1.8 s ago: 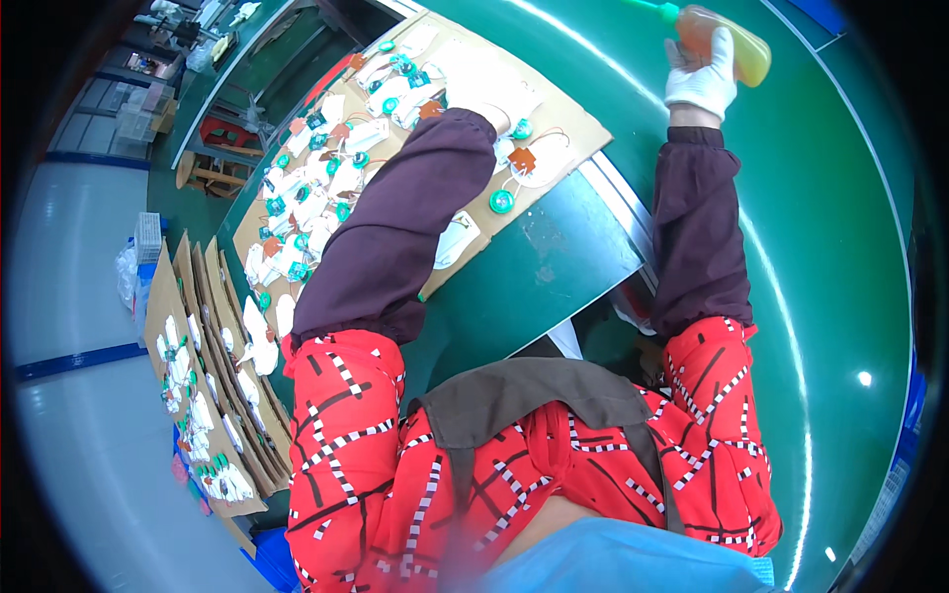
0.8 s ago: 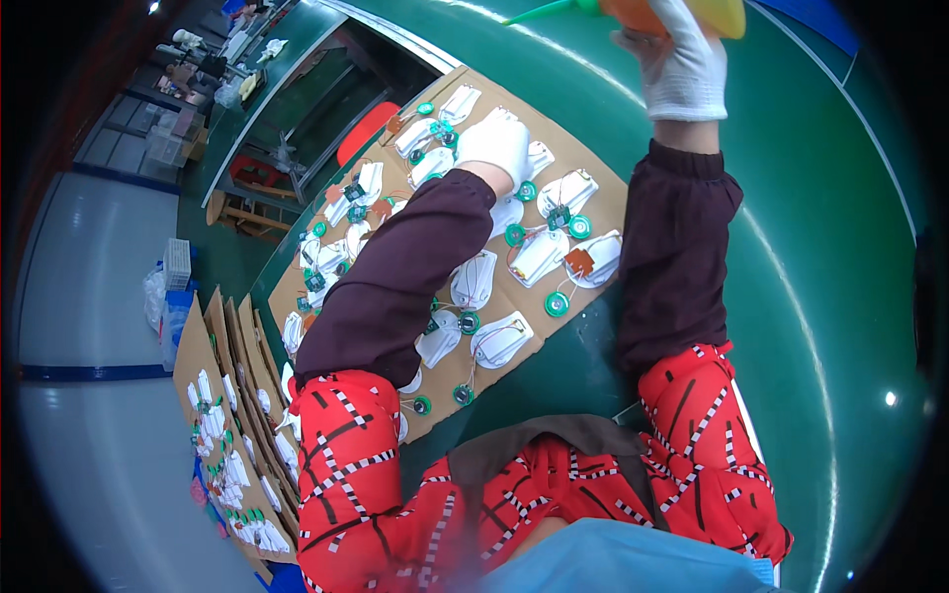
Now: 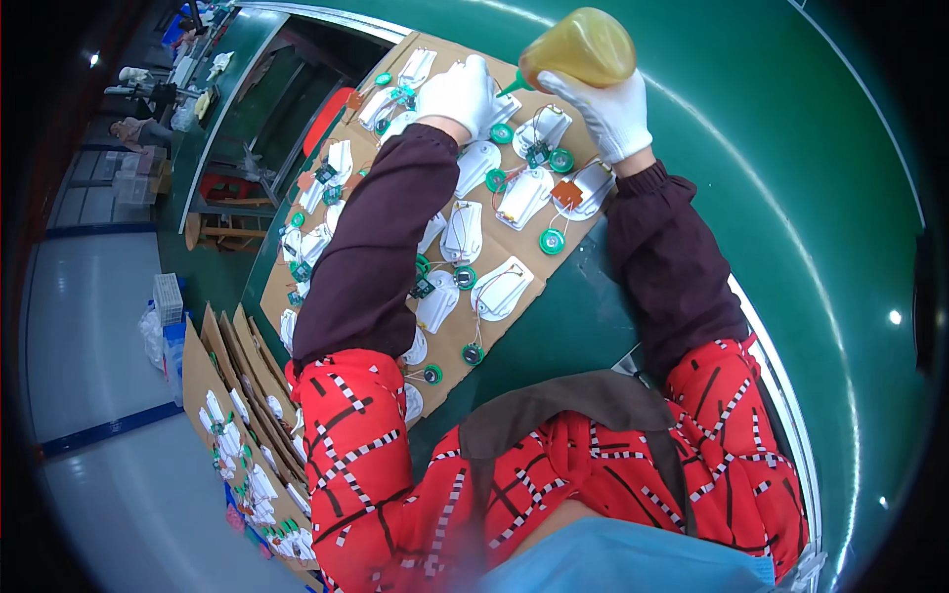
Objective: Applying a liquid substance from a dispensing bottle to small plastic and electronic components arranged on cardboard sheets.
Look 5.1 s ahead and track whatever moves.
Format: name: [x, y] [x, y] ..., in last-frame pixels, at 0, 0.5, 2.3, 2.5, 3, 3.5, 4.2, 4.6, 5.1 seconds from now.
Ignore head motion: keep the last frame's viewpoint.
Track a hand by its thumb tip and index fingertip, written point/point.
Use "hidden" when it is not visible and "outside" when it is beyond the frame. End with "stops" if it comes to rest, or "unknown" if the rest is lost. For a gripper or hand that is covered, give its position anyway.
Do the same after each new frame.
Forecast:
amber glue squeeze bottle with green nozzle: [580, 50] [576, 54] [581, 64] [589, 64] [591, 64] [651, 52] [657, 50] [650, 45] outside
left hand: [492, 82]/[475, 79] [515, 97]/[484, 67] [507, 114]/[490, 87] [508, 113]/[489, 88] [508, 115]/[490, 92] [504, 115]/[486, 97] [455, 84]/[444, 78] [461, 87]/[452, 84] [457, 66]/[448, 65]
right hand: [543, 74]/[567, 42] [536, 75]/[568, 34] [540, 90]/[573, 37] [547, 86]/[574, 39] [552, 83]/[577, 40] [607, 50]/[639, 30] [630, 46]/[653, 30] [621, 43]/[639, 24] [517, 21]/outside

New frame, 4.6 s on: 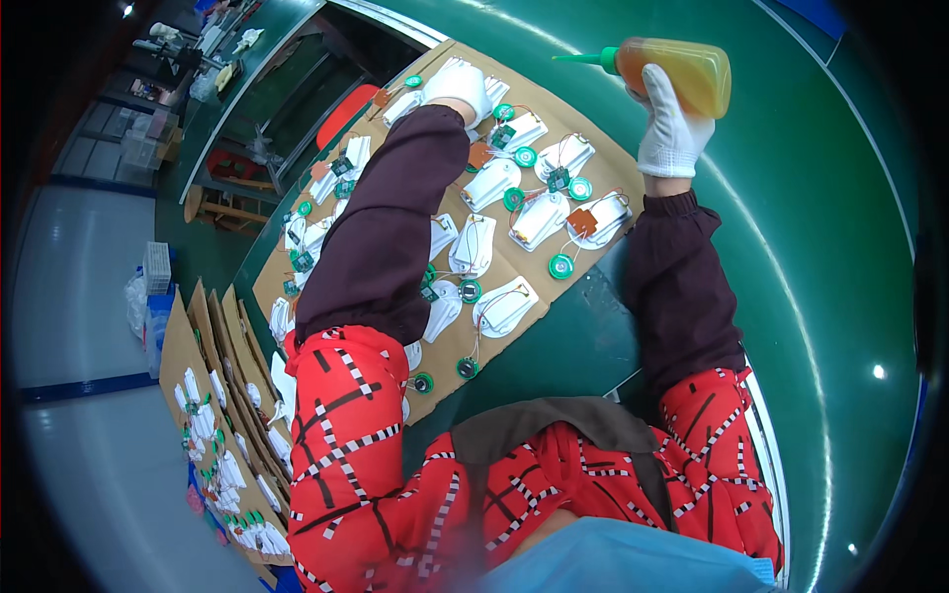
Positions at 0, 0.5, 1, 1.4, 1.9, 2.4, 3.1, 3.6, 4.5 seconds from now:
amber glue squeeze bottle with green nozzle: [672, 74] [572, 15] [526, 11] [529, 8] [520, 10] [531, 11] [551, 9] [553, 6] outside
left hand: [483, 97]/[474, 93] [482, 75]/[473, 73] [493, 64]/[467, 48] [502, 76]/[470, 50] [504, 76]/[475, 49] [499, 81]/[473, 52] [490, 86]/[477, 50] [490, 86]/[478, 47] [478, 96]/[453, 30]
right hand: [644, 69]/[663, 53] [547, 36]/[560, 14] [499, 38]/outside [502, 30]/outside [496, 33]/outside [506, 35]/outside [522, 29]/outside [525, 16]/outside outside

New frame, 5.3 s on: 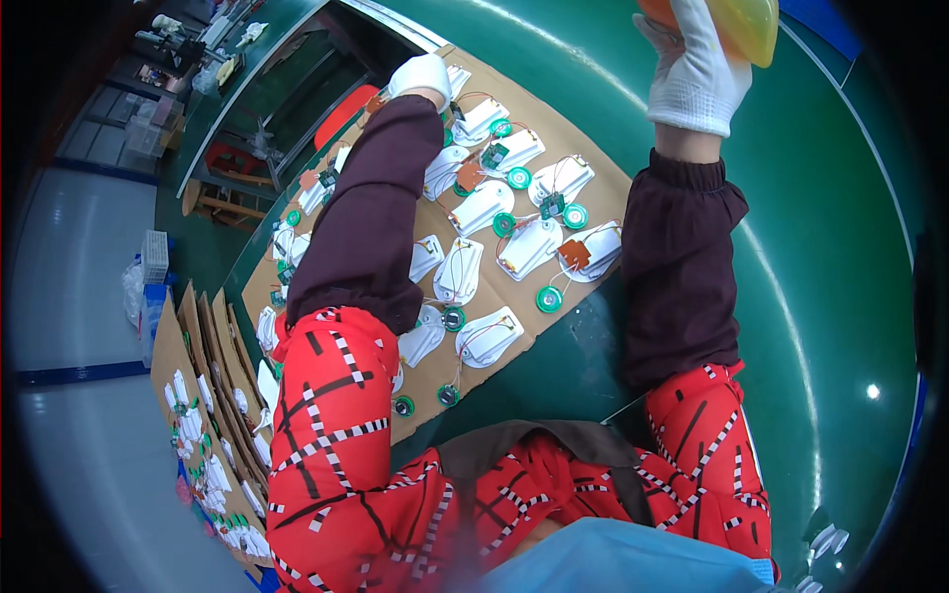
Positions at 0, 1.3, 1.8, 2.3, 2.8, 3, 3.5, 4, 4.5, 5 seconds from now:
amber glue squeeze bottle with green nozzle: [722, 19] [487, 17] [472, 22] [465, 32] [468, 36] [481, 34] [498, 30] [510, 23] [513, 23] [528, 22]
left hand: [444, 79]/[435, 77] [476, 83]/[444, 62] [475, 86]/[446, 66] [476, 88]/[449, 73] [466, 87]/[447, 70] [466, 88]/[450, 67] [470, 90]/[445, 76] stops
right hand: outside [461, 37]/outside [448, 45]/[475, 2] [445, 61]/[467, 11] [447, 68]/[470, 16] [456, 67]/[480, 15] [473, 63]/[498, 14] [481, 47]/[518, 8] [482, 43]/[515, 6] [498, 44]/[524, 15]

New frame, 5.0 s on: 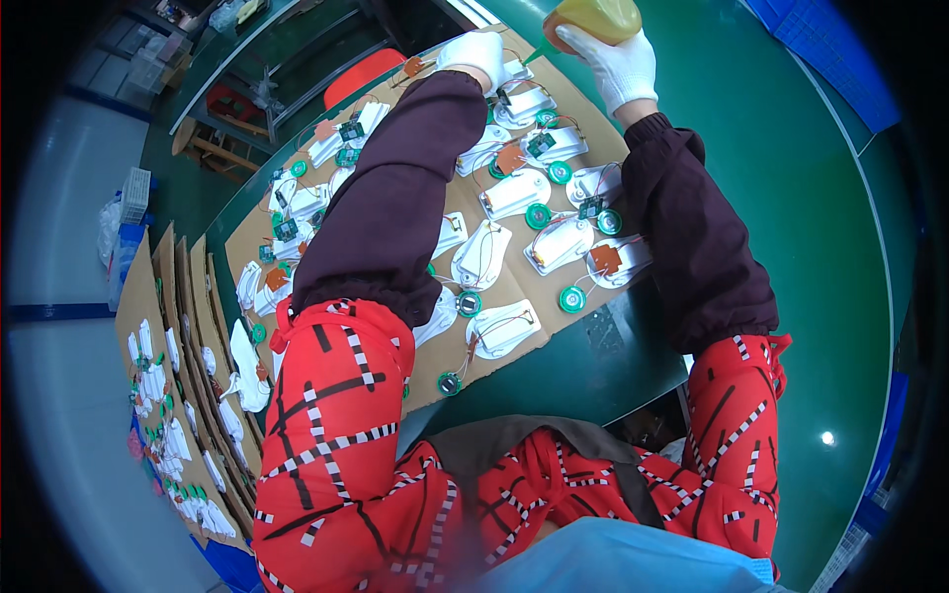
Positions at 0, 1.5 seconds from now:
amber glue squeeze bottle with green nozzle: [593, 19] [820, 322]
left hand: [514, 68]/[488, 52] [486, 33]/[468, 10]
right hand: [561, 31]/[589, 12] [828, 332]/[818, 302]

